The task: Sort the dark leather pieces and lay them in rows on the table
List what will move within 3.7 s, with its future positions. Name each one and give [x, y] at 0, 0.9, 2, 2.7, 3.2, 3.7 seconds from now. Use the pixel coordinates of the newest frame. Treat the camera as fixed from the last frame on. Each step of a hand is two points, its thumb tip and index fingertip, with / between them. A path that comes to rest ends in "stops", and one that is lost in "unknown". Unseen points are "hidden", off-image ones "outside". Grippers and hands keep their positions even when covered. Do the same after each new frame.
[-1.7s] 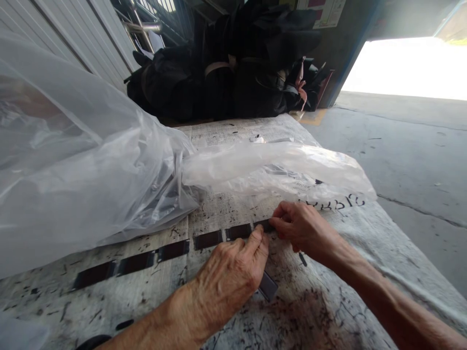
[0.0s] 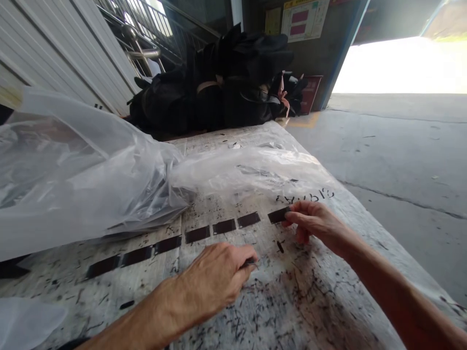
dark leather rectangle: hidden hidden [275, 231] [298, 201] [292, 203] [290, 204]
left hand: [251, 266]/[255, 278] [257, 239]/[268, 217] [290, 243]/[298, 219] [282, 224]/[283, 232] [266, 185]/[270, 181] [264, 202]/[278, 203]
right hand: [285, 215]/[288, 219] [275, 206]/[278, 214] [283, 227]/[283, 232] [305, 196]/[307, 202] [299, 203]/[299, 201] [300, 203]/[297, 203]

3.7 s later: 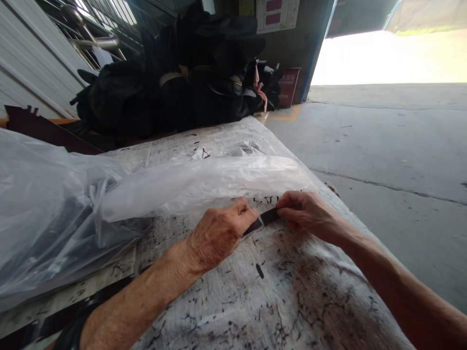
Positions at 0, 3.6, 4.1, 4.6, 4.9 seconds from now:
dark leather rectangle: hidden hidden hidden [210, 314] [275, 280]

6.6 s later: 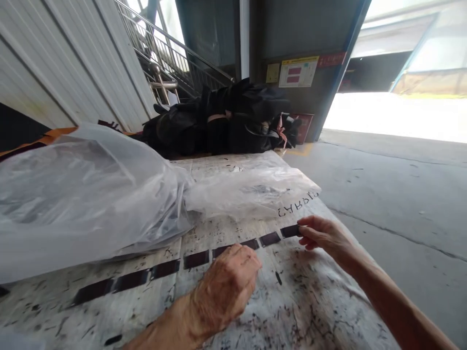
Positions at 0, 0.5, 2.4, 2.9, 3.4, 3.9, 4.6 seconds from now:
bunch of dark leather pieces: hidden hidden [257, 193] [263, 183] [269, 207] [264, 270] [284, 237]
flat clear plastic bag: [252, 191] [252, 191] [256, 201] [258, 194] stops
left hand: [250, 271]/[265, 275] [291, 263]/[290, 241] [258, 214]/[259, 212] [258, 196]/[254, 200] unknown

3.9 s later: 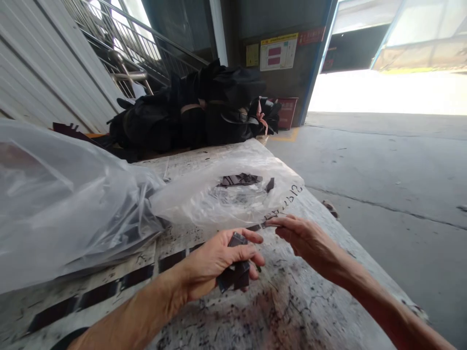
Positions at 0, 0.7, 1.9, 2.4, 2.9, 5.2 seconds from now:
dark leather rectangle: hidden [298, 228] [287, 214] stops
dark leather rectangle: hidden hidden hidden [300, 221] [312, 224] [353, 230]
bunch of dark leather pieces: [236, 264] [260, 226] hidden hidden [278, 252] hidden
left hand: [264, 247]/[261, 241] [274, 229]/[277, 233] [276, 220]/[284, 225] [293, 236]/[296, 200] [301, 237]/[300, 238] outside
right hand: [275, 230]/[265, 232] [299, 224]/[297, 224] [290, 209]/[289, 208] [290, 231]/[286, 232] [307, 224]/[305, 234] outside

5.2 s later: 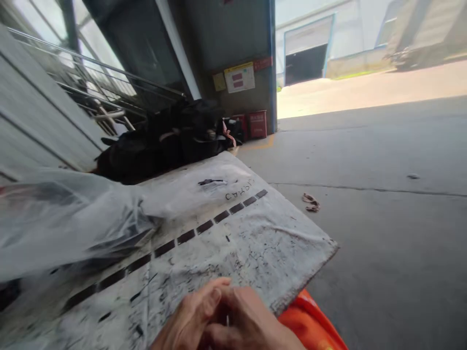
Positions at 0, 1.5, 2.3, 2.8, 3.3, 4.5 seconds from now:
dark leather rectangle: hidden [63, 337] [66, 338] [59, 340] [62, 338] [51, 340]
left hand: [223, 303]/[238, 299] outside outside/[67, 342] outside/[61, 344] outside outside
right hand: outside/[197, 349] [67, 325]/[74, 330] [79, 322]/[82, 326] [86, 288]/[105, 286] [70, 341]/[76, 334] [44, 342]/[56, 345]

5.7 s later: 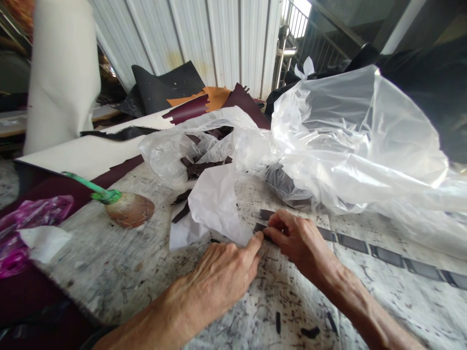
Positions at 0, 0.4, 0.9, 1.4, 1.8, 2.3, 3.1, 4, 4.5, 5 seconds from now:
dark leather rectangle: hidden hidden hidden hidden [306, 298] [302, 241] [294, 241] [302, 245] [302, 245] hidden
bunch of dark leather pieces: hidden hidden hidden outside [284, 292] hidden hidden hidden hidden hidden
left hand: [255, 259]/[262, 234] [255, 257]/[262, 236] [262, 241]/[265, 231] [299, 286]/outside [321, 308]/[305, 304] [279, 232]/[280, 232] [273, 252]/[292, 240] [279, 240]/[285, 239] [328, 223]/[334, 212] [320, 222]/[327, 216]
right hand: [270, 229]/[271, 234] [282, 228]/[273, 226] [288, 262]/[272, 254] unknown

